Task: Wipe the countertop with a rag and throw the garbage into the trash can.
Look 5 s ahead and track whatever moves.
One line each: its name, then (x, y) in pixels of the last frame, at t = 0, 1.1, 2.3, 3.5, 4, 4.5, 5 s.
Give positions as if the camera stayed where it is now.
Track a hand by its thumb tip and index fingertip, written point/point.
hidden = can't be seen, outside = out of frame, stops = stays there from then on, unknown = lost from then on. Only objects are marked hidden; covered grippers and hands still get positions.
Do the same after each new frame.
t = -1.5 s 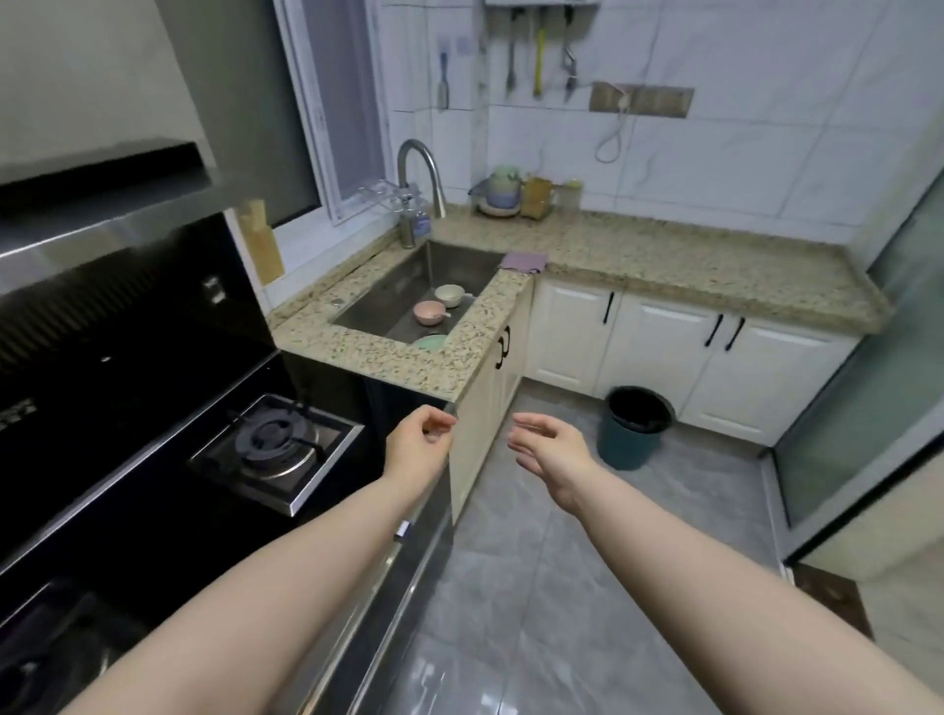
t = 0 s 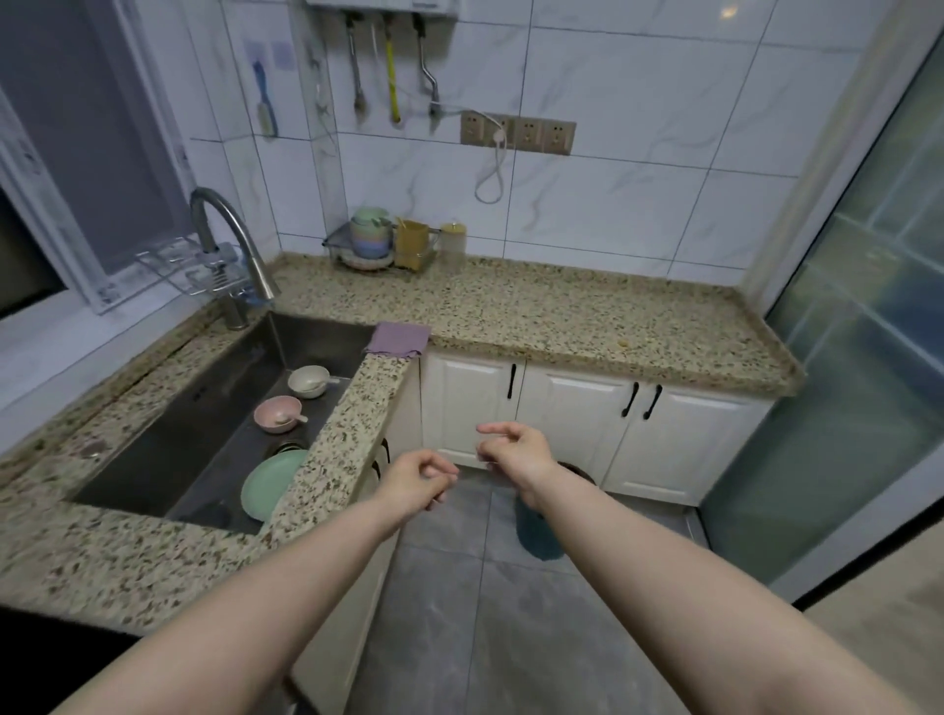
purple rag: (398, 339) (398, 339) (397, 330) (475, 253) (581, 258) (718, 294) (744, 331)
left hand: (449, 480)/(452, 478) (431, 336)/(433, 340) (379, 337)/(387, 339) (466, 238)/(468, 240) (574, 226)/(577, 223) (714, 266)/(699, 259) (700, 307)/(695, 302)
right hand: (483, 453)/(476, 434) (472, 342)/(468, 341) (412, 322)/(408, 323) (486, 244)/(483, 247) (625, 260)/(600, 253) (743, 288)/(722, 278) (797, 326)/(748, 317)

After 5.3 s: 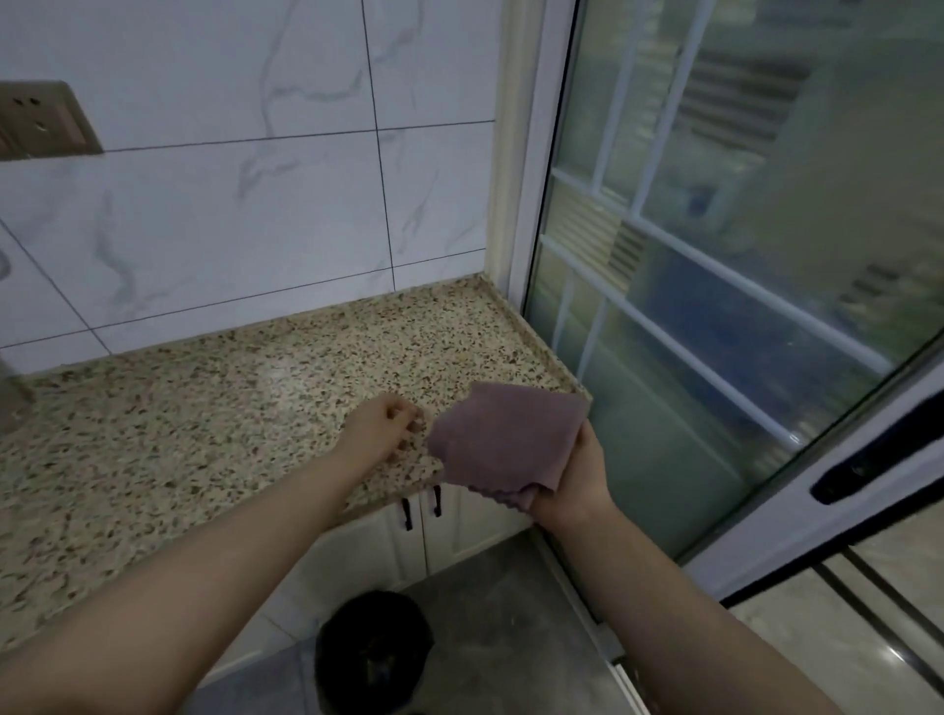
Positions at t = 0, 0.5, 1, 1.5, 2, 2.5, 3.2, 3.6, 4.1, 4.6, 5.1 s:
purple rag: (507, 441) (499, 383) (488, 302) (462, 308) (467, 306) (461, 322) (450, 313) (458, 325) (480, 324) (445, 380) (501, 351)
left hand: (410, 407)/(418, 418) (429, 379)/(437, 388) (404, 348)/(407, 353) (401, 344)/(388, 334) stops
right hand: (574, 405)/(509, 405) (549, 352)/(495, 357) (511, 269)/(480, 282) (449, 309)/(453, 292) (450, 310)/(453, 292) (445, 328)/(445, 311) (434, 317)/(431, 305) (446, 332)/(437, 317) (472, 328)/(465, 317) (429, 378)/(425, 368) (492, 349)/(488, 340)

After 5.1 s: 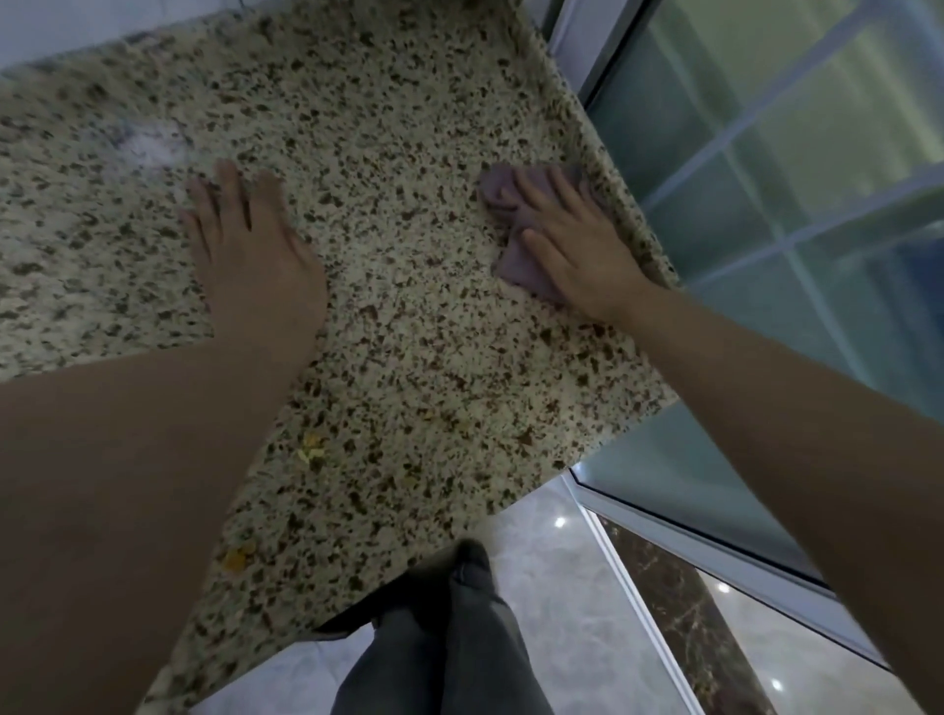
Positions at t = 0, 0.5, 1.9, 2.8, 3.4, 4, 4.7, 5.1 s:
purple rag: (540, 229) (569, 329) (435, 408) (367, 352) (156, 267) (45, 271) (355, 302) (309, 473)
left hand: (279, 224)/(258, 172) (275, 221)/(255, 172) (264, 226)/(252, 175) (4, 452)/outside (7, 466)/outside (18, 469)/outside (6, 466)/outside (7, 460)/outside
right hand: (523, 229)/(509, 189) (540, 324)/(538, 276) (404, 409)/(403, 351) (344, 333)/(338, 299) (128, 274)/(100, 238) (18, 279)/(9, 269) (348, 295)/(340, 270) (280, 479)/(269, 430)

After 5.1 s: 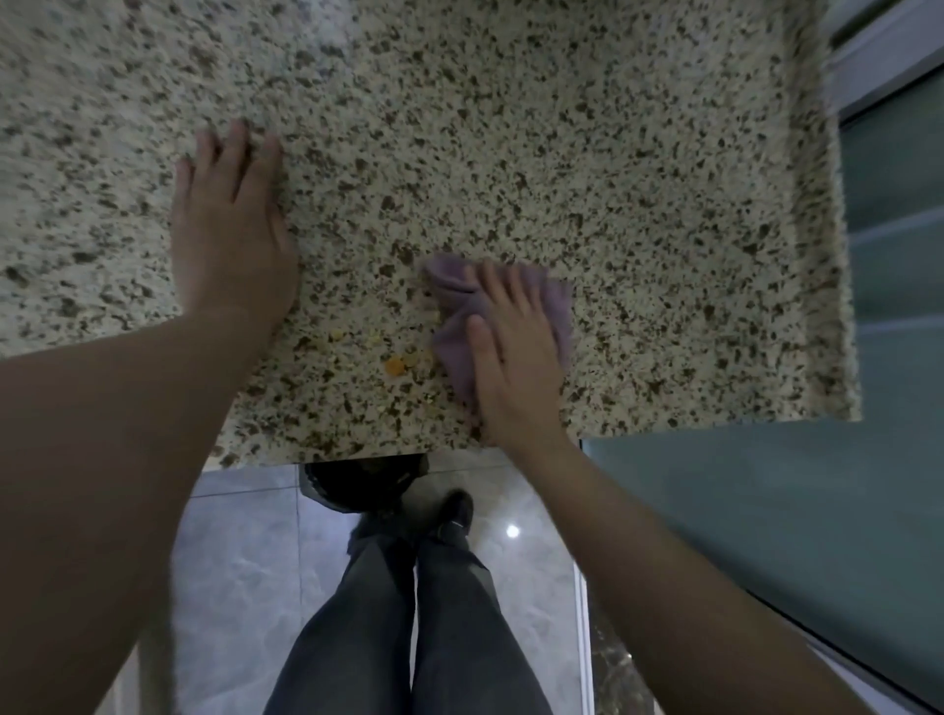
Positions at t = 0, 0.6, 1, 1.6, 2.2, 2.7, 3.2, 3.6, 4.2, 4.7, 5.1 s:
purple rag: (494, 321) (556, 358) (353, 354) (341, 366) (228, 361) (180, 376) (223, 432) (275, 480) (368, 474) (368, 482) (389, 457)
orange and yellow food crumbs: (398, 361) (398, 361) hidden hidden hidden hidden hidden hidden hidden (375, 456) hidden
left hand: (268, 197)/(259, 131) (265, 194)/(257, 130) (260, 205)/(258, 132) (262, 202)/(261, 131) (25, 243)/(52, 179) outside outside/(40, 503) (204, 562)/(243, 568) (332, 480)/(348, 479) (356, 478)/(352, 479) (390, 479)/(390, 450)
right hand: (477, 312)/(473, 273) (552, 343)/(566, 294) (298, 371)/(292, 315) (300, 368)/(301, 315) (156, 381)/(157, 313) (116, 373)/(153, 349) (175, 427)/(179, 426) (249, 489)/(258, 470) (375, 444)/(362, 441) (375, 465)/(360, 469) (399, 475)/(414, 467)

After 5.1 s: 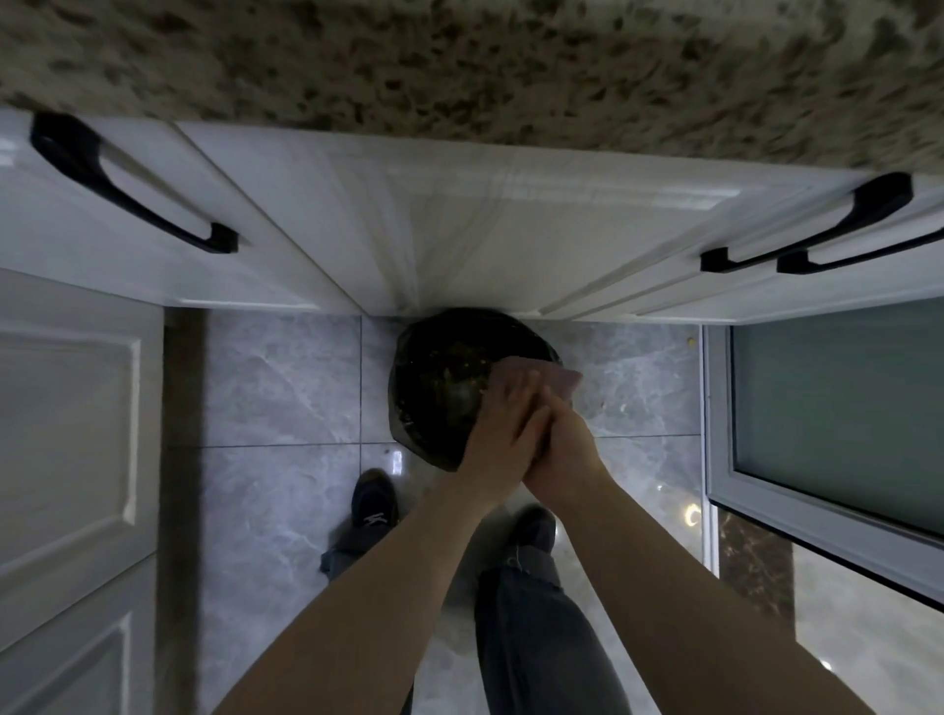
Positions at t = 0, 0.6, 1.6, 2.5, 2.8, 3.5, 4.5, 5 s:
purple rag: (533, 386) (550, 409) (512, 391) hidden hidden outside outside outside
left hand: (544, 414)/(537, 374) (506, 383)/(483, 357) (395, 352)/(477, 356) unknown
right hand: (553, 411)/(567, 406) (559, 404)/(526, 396) (585, 386)/(520, 367) unknown

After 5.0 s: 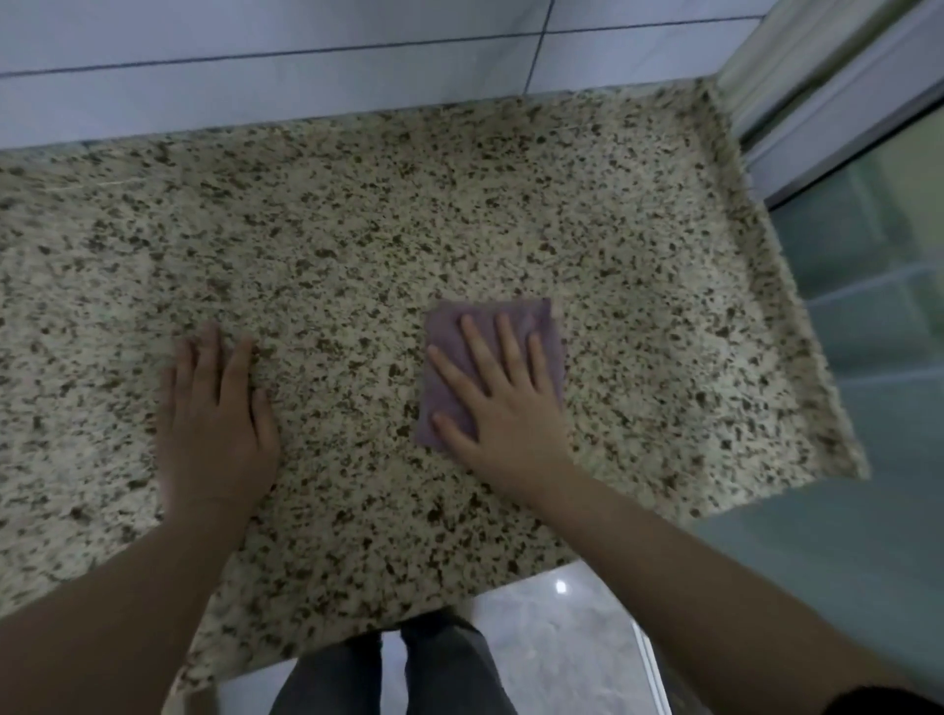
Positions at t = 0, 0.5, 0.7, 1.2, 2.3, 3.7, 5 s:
purple rag: (490, 372) (614, 215) (646, 169) (687, 255) (505, 493) (249, 437) (39, 321)
left hand: (255, 389)/(232, 341) (453, 322)/(435, 275) (456, 318)/(436, 271) (453, 317)/(437, 270) (420, 309)/(435, 284) (106, 442)/(90, 383) (104, 449)/(101, 394)
right hand: (441, 411)/(442, 347) (568, 230)/(581, 183) (600, 176)/(623, 131) (642, 268)/(671, 224) (462, 511)/(483, 452) (216, 463)/(216, 404) (39, 363)/(8, 334)

